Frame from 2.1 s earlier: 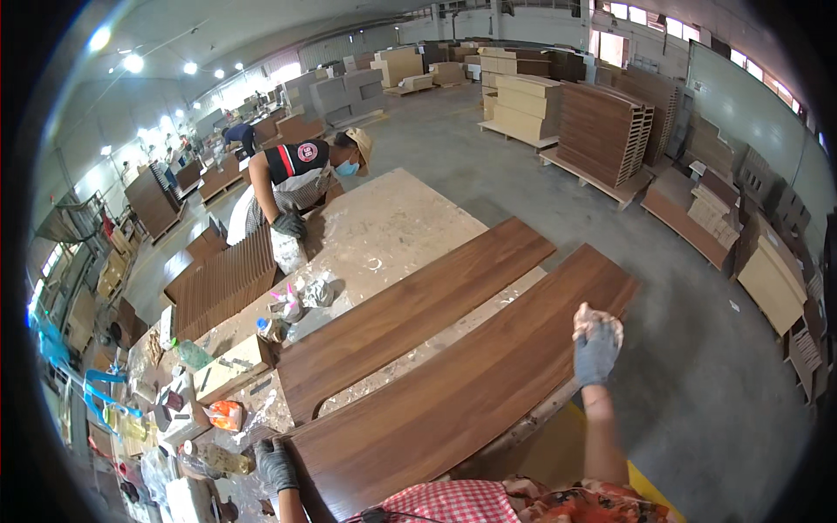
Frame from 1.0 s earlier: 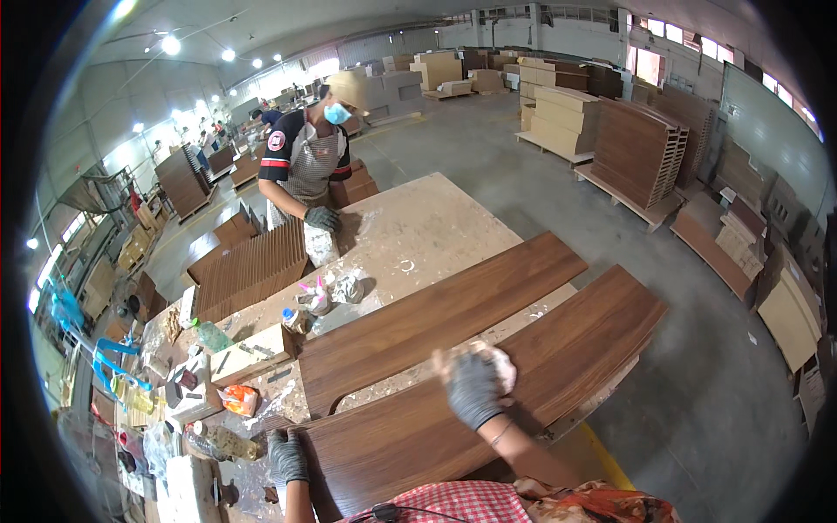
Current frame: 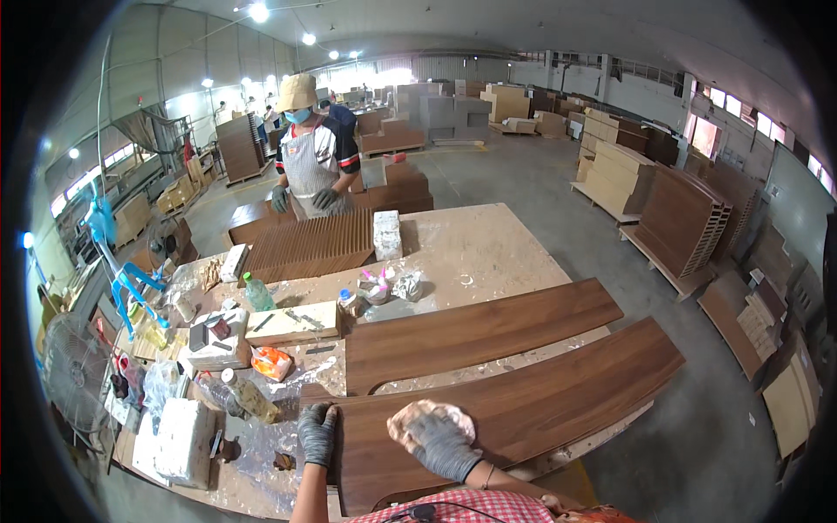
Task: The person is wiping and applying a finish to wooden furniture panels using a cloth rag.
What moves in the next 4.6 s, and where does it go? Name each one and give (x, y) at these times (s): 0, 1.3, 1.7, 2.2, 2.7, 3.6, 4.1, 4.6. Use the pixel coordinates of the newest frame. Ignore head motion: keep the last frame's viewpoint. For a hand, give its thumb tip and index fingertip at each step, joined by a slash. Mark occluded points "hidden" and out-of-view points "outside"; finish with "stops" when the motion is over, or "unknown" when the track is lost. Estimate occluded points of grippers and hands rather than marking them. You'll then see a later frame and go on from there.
crumpled pale pink cloth rag: (432, 421) (507, 386) (402, 466) (432, 459) (603, 386) (476, 392) (658, 376) (445, 430)
left hand: (332, 411)/(327, 408) (339, 408)/(336, 400) (335, 411)/(334, 405) (332, 409)/(330, 404) (333, 405)/(331, 404) (315, 397)/(317, 399) (311, 400)/(311, 404) (247, 448)/(244, 441)
right hand: (414, 430)/(413, 424) (481, 400)/(482, 392) (393, 478)/(386, 462) (416, 482)/(408, 470) (579, 385)/(584, 376) (473, 398)/(465, 389) (644, 374)/(647, 367) (440, 446)/(437, 432)

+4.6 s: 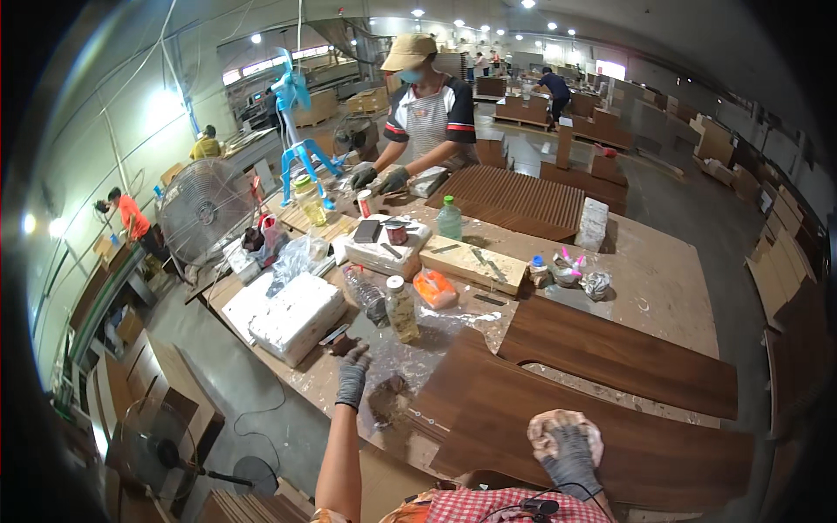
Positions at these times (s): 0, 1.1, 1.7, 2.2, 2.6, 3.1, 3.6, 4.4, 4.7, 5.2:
crumpled pale pink cloth rag: (564, 433) (526, 423) (551, 429) (551, 393) (551, 394) (540, 389) (599, 396) stops
small folded brown and yellow sandpaper: (395, 386) (593, 433) (712, 476) (729, 463) (726, 465) (722, 462) (713, 466) (739, 508) stops
left hand: (370, 350)/(370, 342) (582, 452)/(594, 414) (540, 451)/(553, 422) (538, 410)/(547, 387) (535, 408)/(544, 386) (529, 406)/(533, 383) (591, 412)/(592, 388) stops
right hand: (551, 444)/(554, 431) (597, 438)/(582, 426) (709, 482)/(713, 470) (730, 469)/(732, 459) (729, 466)/(729, 457) (720, 466)/(718, 456) (705, 467)/(706, 454) (728, 509)/(735, 506) stops

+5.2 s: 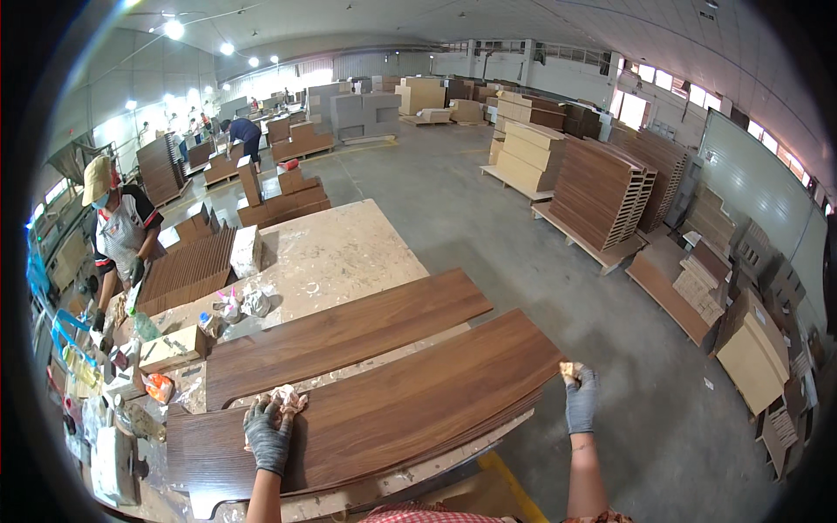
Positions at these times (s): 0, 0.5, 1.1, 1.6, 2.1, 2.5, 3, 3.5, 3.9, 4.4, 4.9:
crumpled pale pink cloth rag: (282, 401) (284, 399) (281, 406) (284, 404) (283, 405) (286, 403) (284, 406) (286, 404) (283, 406) (355, 419) (453, 423)
small folded brown and yellow sandpaper: (569, 370) (587, 362) (579, 374) (539, 405) (506, 426) (516, 419) (472, 444) (434, 462) (450, 456) (442, 477) (492, 471)
left hand: (288, 418)/(275, 404) (288, 414)/(276, 401) (286, 420)/(274, 406) (287, 422)/(274, 407) (288, 422)/(275, 408) (288, 419)/(276, 405) (289, 420)/(278, 406) (290, 420)/(278, 405) (290, 420)/(279, 404) (365, 439)/(359, 411) (465, 447)/(476, 422)
right hand: (565, 377)/(570, 367) (589, 366)/(589, 357) (590, 373)/(586, 363) (542, 408)/(546, 399) (506, 433)/(511, 423) (505, 430)/(512, 422) (462, 455)/(471, 445) (430, 471)/(438, 460) (441, 463)/(449, 456) (436, 489)/(447, 474) (483, 479)/(496, 467)

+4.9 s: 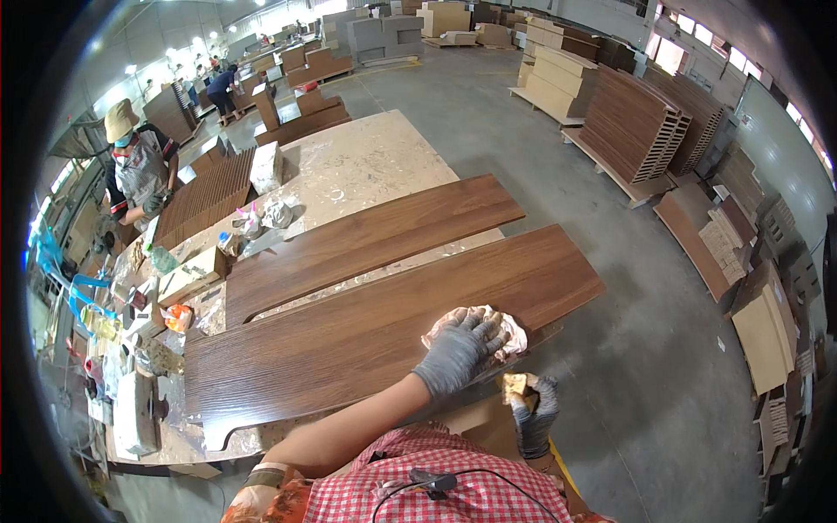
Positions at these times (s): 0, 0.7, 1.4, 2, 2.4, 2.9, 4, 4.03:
crumpled pale pink cloth rag: (481, 331) (276, 371) (215, 356) (213, 369) (217, 369) (223, 368) (354, 380) (347, 384)
small folded brown and yellow sandpaper: (518, 386) (432, 390) (417, 387) (360, 405) (359, 404) (279, 425) (439, 423) (441, 421)
long walnut-grain wooden panel: (408, 328) (408, 328) (408, 328) (370, 344) (378, 344) (381, 346) (396, 324) (394, 323)
left hand: (492, 358)/(505, 331) (270, 391)/(270, 370) (219, 371)/(209, 364) (218, 384)/(213, 370) (222, 384)/(215, 369) (226, 385)/(220, 371) (370, 409)/(374, 381) (361, 412)/(365, 383)
right hand: (509, 394)/(523, 382) (425, 408)/(435, 388) (410, 399)/(419, 387) (356, 419)/(367, 409) (351, 418)/(359, 410) (278, 436)/(280, 423) (429, 433)/(448, 426) (431, 431)/(449, 424)

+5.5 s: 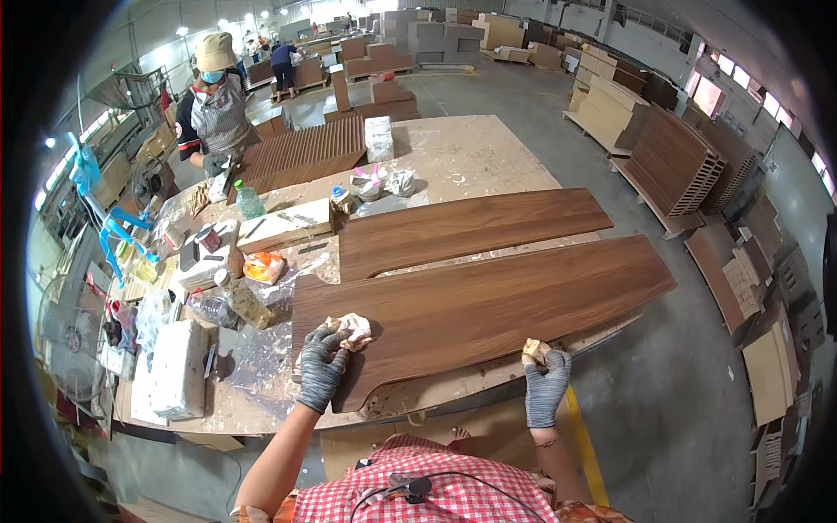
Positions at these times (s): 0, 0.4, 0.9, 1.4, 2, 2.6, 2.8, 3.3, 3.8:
crumpled pale pink cloth rag: (348, 331) (350, 335) (356, 336) (357, 336) (355, 336) (354, 336) (354, 337) (378, 340) (422, 334)
small folded brown and yellow sandpaper: (535, 350) (410, 384) (386, 398) (451, 375) (371, 415) (365, 419) (352, 422) (453, 386) (538, 365)
long walnut-grain wooden panel: (494, 310) (481, 314) (460, 317) (445, 315) (435, 315) (431, 313) (434, 313) (461, 312) (484, 308)
left hand: (342, 351)/(344, 332) (343, 354)/(349, 334) (349, 354)/(354, 335) (350, 355)/(355, 336) (352, 354)/(356, 337) (351, 356)/(356, 336) (349, 355)/(355, 337) (386, 364)/(390, 341) (445, 359)/(440, 331)
right hand: (520, 361)/(532, 355) (408, 393)/(417, 379) (382, 409)/(388, 394) (434, 385)/(444, 375) (366, 427)/(372, 412) (357, 435)/(361, 415) (350, 434)/(351, 418) (444, 399)/(457, 386) (532, 376)/(548, 363)

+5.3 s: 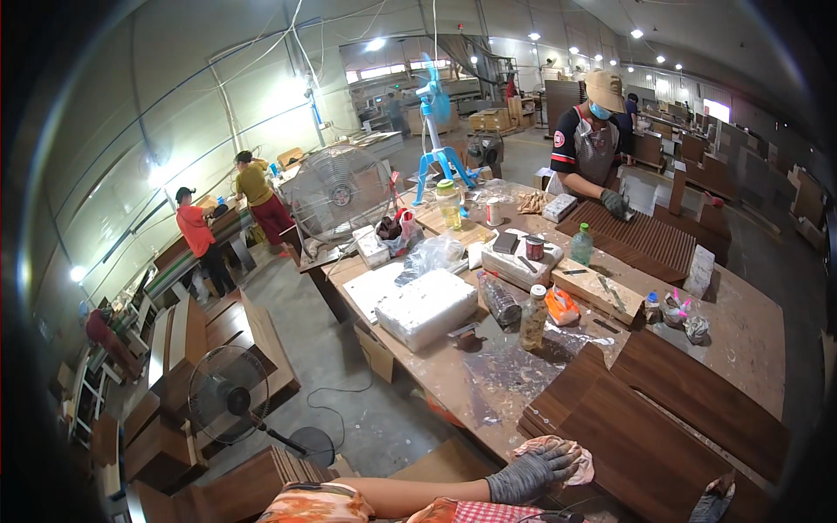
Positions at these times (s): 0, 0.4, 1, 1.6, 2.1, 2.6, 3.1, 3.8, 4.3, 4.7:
crumpled pale pink cloth rag: (560, 460) (530, 456) (563, 424) (629, 436) (569, 444) (646, 496) outside (624, 486) (549, 456) (539, 449)
small folded brown and yellow sandpaper: (722, 482) (724, 482) (724, 480) (721, 476) (721, 482) outside hidden outside (718, 491) (709, 488)
left hand: (557, 486)/(577, 464) (527, 477)/(550, 459) (563, 446)/(581, 425) (629, 462)/(641, 444) (557, 472)/(580, 454) (628, 522)/(652, 510) outside (607, 509)/(636, 496) (537, 477)/(561, 459) (524, 459)/(547, 441)

